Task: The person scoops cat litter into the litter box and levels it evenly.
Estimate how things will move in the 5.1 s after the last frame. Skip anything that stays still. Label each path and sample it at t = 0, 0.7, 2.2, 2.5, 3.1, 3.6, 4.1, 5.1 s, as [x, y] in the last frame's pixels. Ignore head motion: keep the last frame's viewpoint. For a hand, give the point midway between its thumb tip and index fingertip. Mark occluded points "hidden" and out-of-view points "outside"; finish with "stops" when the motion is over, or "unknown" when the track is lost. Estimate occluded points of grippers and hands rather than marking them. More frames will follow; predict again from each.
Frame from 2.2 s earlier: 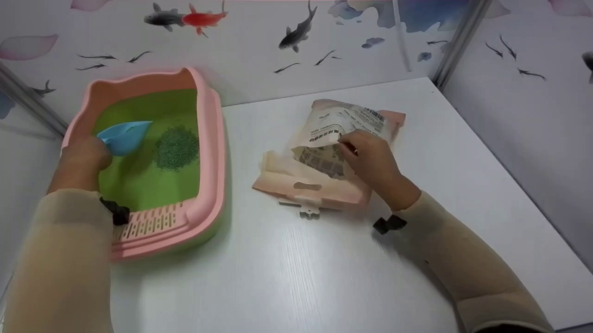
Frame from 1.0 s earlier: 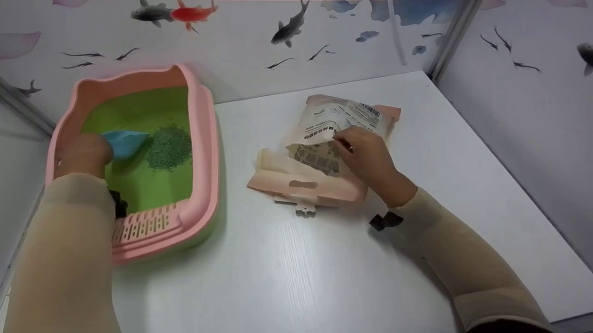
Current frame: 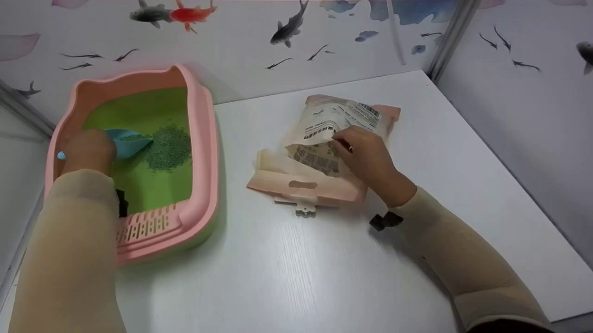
blue plastic scoop: [127, 144] hidden [115, 134] [116, 133] [116, 128] [118, 112] [126, 109] [175, 95]

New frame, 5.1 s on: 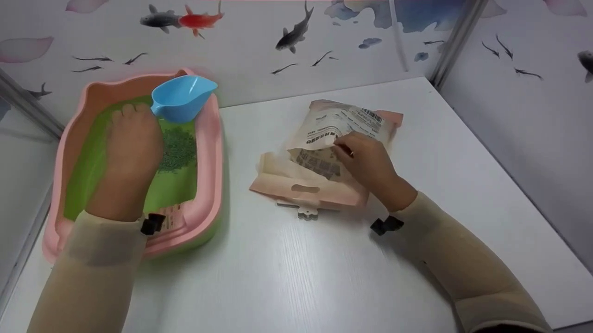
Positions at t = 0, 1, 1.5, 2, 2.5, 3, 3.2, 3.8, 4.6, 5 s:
blue plastic scoop: [183, 98] [259, 129] [283, 151] [291, 164] [296, 174] [295, 173] [296, 174] [301, 170] [310, 164] [313, 161]
left hand: [153, 128] [230, 153] [252, 173] [259, 182] [263, 191] [266, 190] [268, 190] [278, 182] [297, 179] [304, 176]

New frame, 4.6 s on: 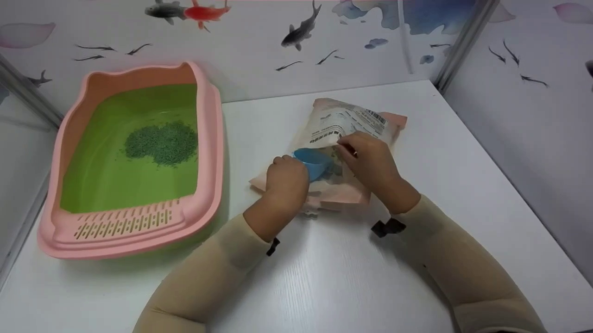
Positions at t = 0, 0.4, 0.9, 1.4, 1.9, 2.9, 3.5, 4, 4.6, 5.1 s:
blue plastic scoop: [312, 163] [315, 160] [322, 157] [328, 154] [332, 150] [334, 144] hidden hidden hidden hidden
left hand: [298, 178] [305, 175] [312, 169] [317, 163] [323, 160] [314, 159] [327, 150] [315, 164] unknown

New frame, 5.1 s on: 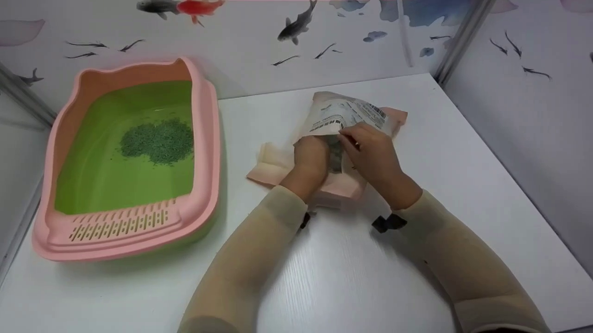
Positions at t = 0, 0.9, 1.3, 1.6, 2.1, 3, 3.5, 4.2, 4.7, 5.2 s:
blue plastic scoop: hidden [329, 142] [326, 145] [323, 147] [321, 149] [315, 153] [311, 154] [306, 159] [300, 153] [270, 129]
left hand: [323, 147] [318, 149] [314, 152] [310, 157] [309, 161] [285, 173] [279, 178] [271, 181] [263, 176] [237, 159]

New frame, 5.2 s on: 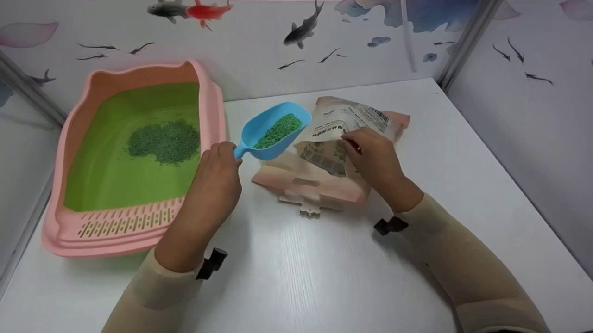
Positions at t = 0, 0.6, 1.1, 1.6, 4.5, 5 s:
blue plastic scoop: [275, 130] [238, 115] [200, 108] [171, 107] hidden [118, 157]
left hand: [242, 159] [210, 147] [175, 142] [146, 140] unknown

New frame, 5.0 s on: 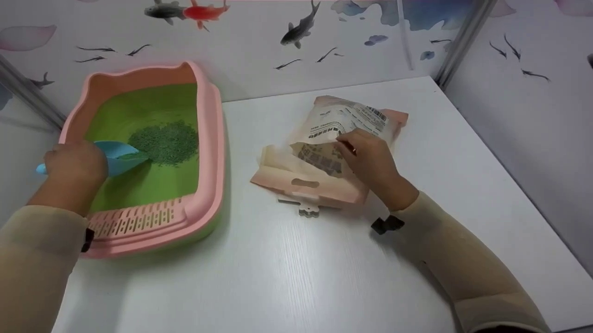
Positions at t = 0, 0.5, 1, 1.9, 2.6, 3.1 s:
blue plastic scoop: [118, 158] [114, 152] [111, 151] [115, 146] [126, 133] [151, 126]
left hand: [96, 169] [93, 163] [87, 162] [90, 159] [98, 154] [120, 158]

